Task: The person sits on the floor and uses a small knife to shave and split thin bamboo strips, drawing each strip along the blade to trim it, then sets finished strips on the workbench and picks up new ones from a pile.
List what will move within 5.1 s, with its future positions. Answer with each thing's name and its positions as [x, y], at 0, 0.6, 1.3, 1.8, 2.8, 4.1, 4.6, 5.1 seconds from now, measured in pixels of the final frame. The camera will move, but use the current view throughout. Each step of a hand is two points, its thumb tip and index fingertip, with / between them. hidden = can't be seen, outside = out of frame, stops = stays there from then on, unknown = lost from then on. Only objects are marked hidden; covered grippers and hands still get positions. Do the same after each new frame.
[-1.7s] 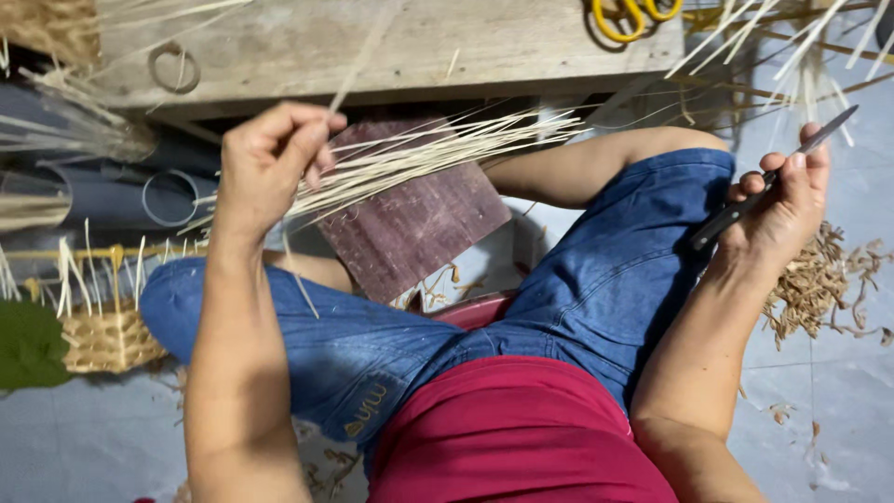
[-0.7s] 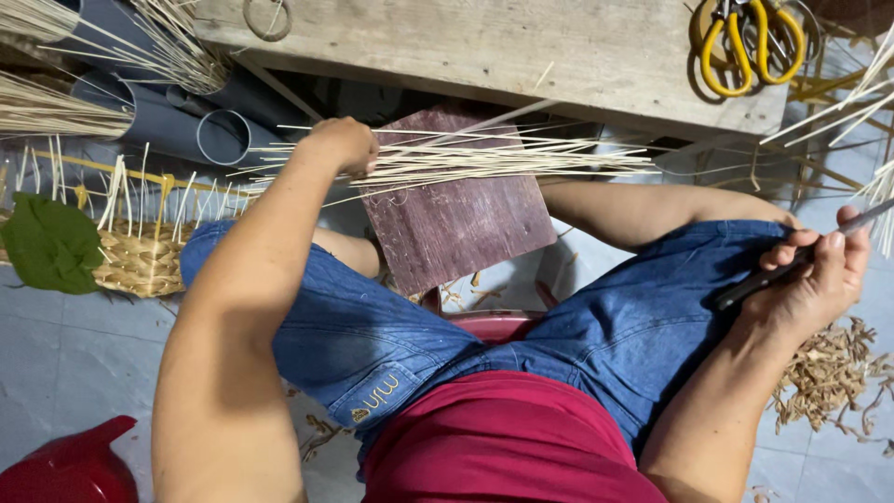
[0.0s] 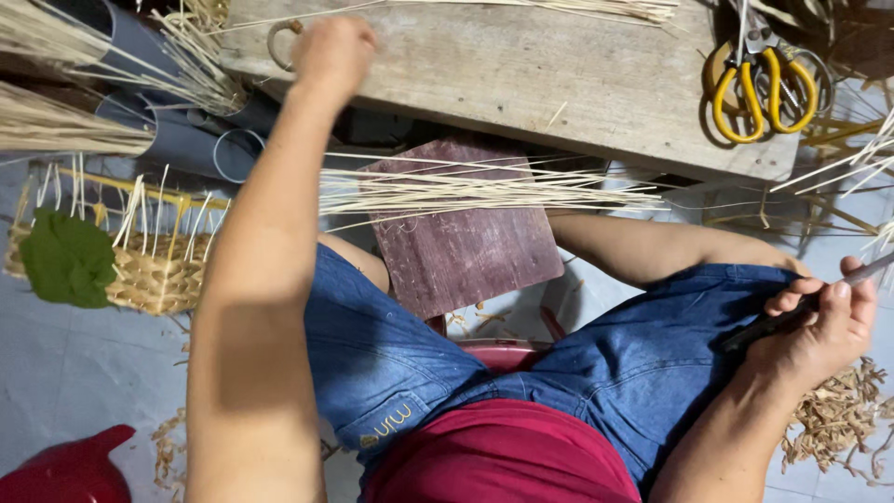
left hand: [366, 43]/[373, 42] [315, 32]/[278, 21] [268, 6]/[267, 19] [360, 30]/[352, 5] [347, 16]/[341, 5] unknown

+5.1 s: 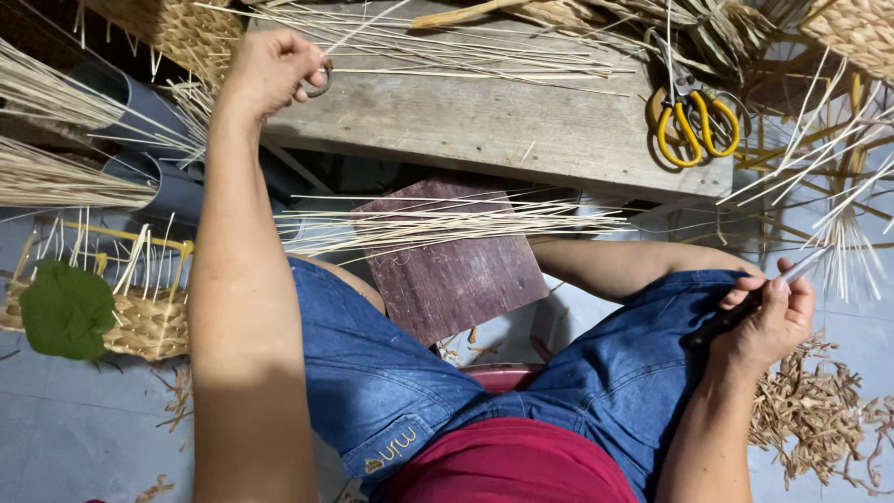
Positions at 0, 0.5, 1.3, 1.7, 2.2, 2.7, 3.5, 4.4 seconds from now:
small black-handled knife: [758, 298] [755, 297] [552, 348] [556, 377] [608, 337] [602, 362] [728, 346] [596, 368]
thin bamboo strip: [307, 63] [240, 135] [567, 302] [589, 290] [609, 315] [607, 323] [565, 346] [580, 337]
left hand: [319, 49]/[323, 55] [245, 129]/[239, 128] [448, 399]/[454, 392] [468, 402]/[477, 378] [487, 384]/[496, 370] [518, 380]/[530, 381] [487, 392]/[493, 378] [514, 373]/[520, 360]
right hand: [780, 279]/[782, 269] [778, 278]/[779, 267] [549, 337]/[531, 302] [541, 352]/[526, 327] [610, 332]/[599, 306] [600, 355]/[585, 323] [724, 328]/[714, 296] [593, 358]/[576, 325]

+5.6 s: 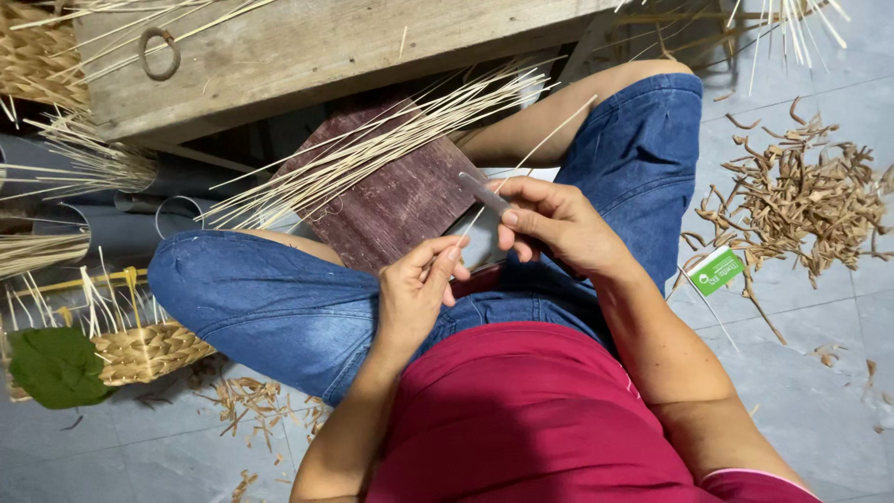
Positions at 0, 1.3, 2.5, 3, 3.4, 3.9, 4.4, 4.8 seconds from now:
small black-handled knife: [515, 221] [517, 222] [528, 218] [537, 204] [625, 170] [505, 237] [638, 151] [509, 231]
right hand: [509, 215]/[488, 192] [507, 213]/[487, 185] [517, 210]/[497, 181] [533, 196]/[516, 168] [609, 154]/[600, 114] [499, 227]/[477, 204] [625, 130]/[615, 103] [501, 226]/[482, 203]

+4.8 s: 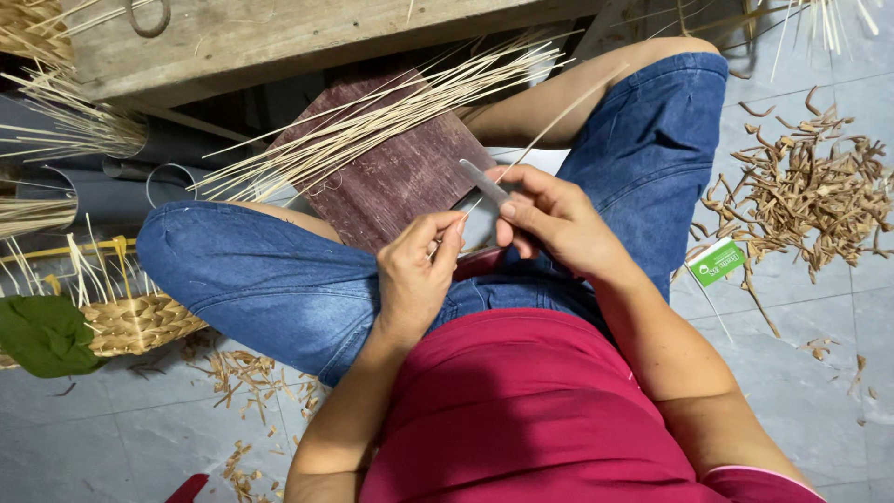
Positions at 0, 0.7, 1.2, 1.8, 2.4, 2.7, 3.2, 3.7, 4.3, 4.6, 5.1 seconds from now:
small black-handled knife: [515, 212] [642, 142] [567, 179] [648, 138] [527, 199] [656, 131] [641, 147] [511, 227] [529, 198] [541, 186] [646, 139]
thin bamboo strip: [503, 176] [490, 161] [544, 151] [545, 170] [524, 152] [548, 171] [482, 179] [417, 188] [464, 209] [485, 194] [481, 212]
left hand: [458, 224]/[458, 214] [442, 229]/[446, 220] [460, 233]/[467, 227] [456, 244]/[460, 240] [465, 234]/[475, 227] [450, 259]/[462, 257] [158, 140]/[152, 127] [419, 184]/[421, 175] [460, 214]/[465, 198] [439, 239]/[452, 239] [389, 279]/[402, 282]
right hand: [507, 207]/[488, 181] [631, 122]/[620, 95] [557, 166]/[541, 142] [643, 114]/[635, 92] [521, 191]/[503, 165] [651, 109]/[644, 83] [642, 122]/[622, 99] [513, 217]/[492, 177] [523, 191]/[506, 156] [537, 175]/[525, 144] [646, 116]/[641, 89]

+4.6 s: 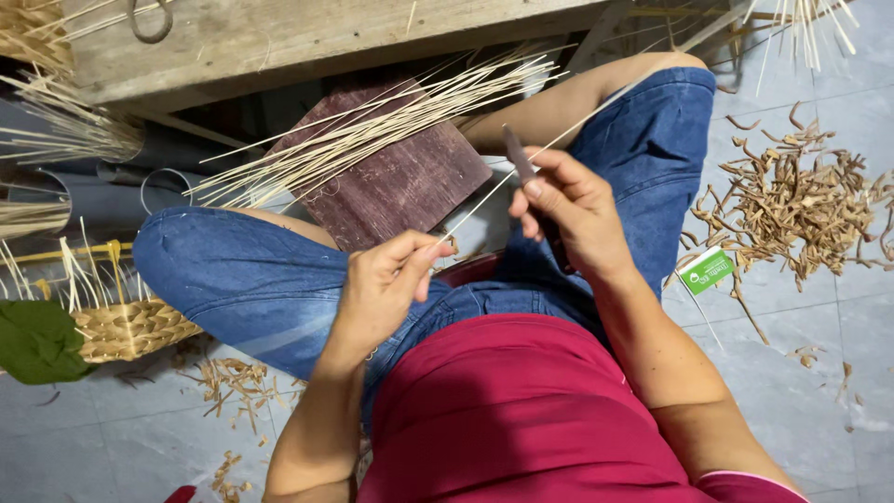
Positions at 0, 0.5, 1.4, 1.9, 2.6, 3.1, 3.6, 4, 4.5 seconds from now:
small black-handled knife: [536, 197] [637, 153] [524, 202] [658, 150] [498, 216] [640, 151] [491, 218] [481, 215] [558, 185]
thin bamboo strip: [482, 204] [477, 221] [476, 207] [467, 227] [457, 219] [453, 227] [417, 180] [453, 206] [441, 228]
left hand: [436, 248]/[449, 248] [386, 287]/[399, 290] [429, 259]/[442, 262] [390, 279]/[402, 283] [418, 262]/[429, 263] [366, 285]/[381, 285] [369, 242]/[375, 227] [415, 245]/[428, 234] [407, 254]/[414, 245]
right hand: [533, 187]/[520, 156] [637, 132]/[632, 105] [519, 192]/[502, 171] [660, 127]/[653, 103] [496, 209]/[476, 190] [637, 128]/[628, 110] [500, 216]/[473, 180] [481, 218]/[454, 194] [551, 169]/[536, 144]

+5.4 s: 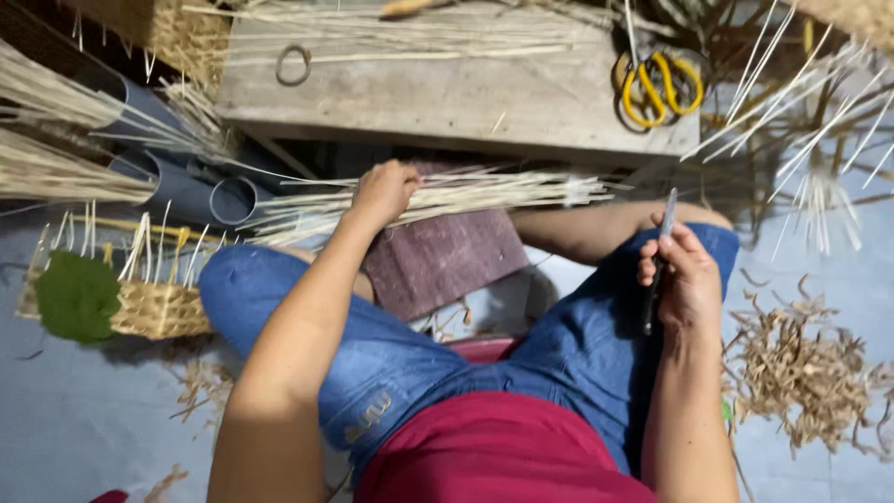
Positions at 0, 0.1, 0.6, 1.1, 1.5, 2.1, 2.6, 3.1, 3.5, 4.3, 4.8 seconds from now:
small black-handled knife: [658, 258] [649, 250] [624, 248] [619, 248] [617, 248] [550, 295] [628, 262] [597, 313] [583, 286] [532, 303] [626, 289]
thin bamboo strip: hidden hidden hidden hidden [438, 5] [457, 294] [468, 301] [462, 303] [474, 307] [482, 303] [457, 318]
left hand: [419, 182]/[418, 182] [418, 190]/[416, 184] [450, 26]/[457, 13] [454, 23]/[458, 17] [464, 4]/[476, 7] [511, 266]/[518, 263] [481, 293]/[487, 290] [460, 306]/[468, 302] [450, 315]/[458, 308] [460, 316]/[468, 308] [444, 323]/[453, 317]
right hand: [663, 237]/[656, 218] [653, 232]/[645, 212] [623, 228]/[613, 210] [616, 230]/[606, 216] [617, 228]/[604, 215] [552, 287]/[540, 253] [632, 242]/[628, 223] [589, 286]/[584, 253] [583, 273]/[569, 254] [536, 296]/[520, 270] [628, 267]/[620, 247]

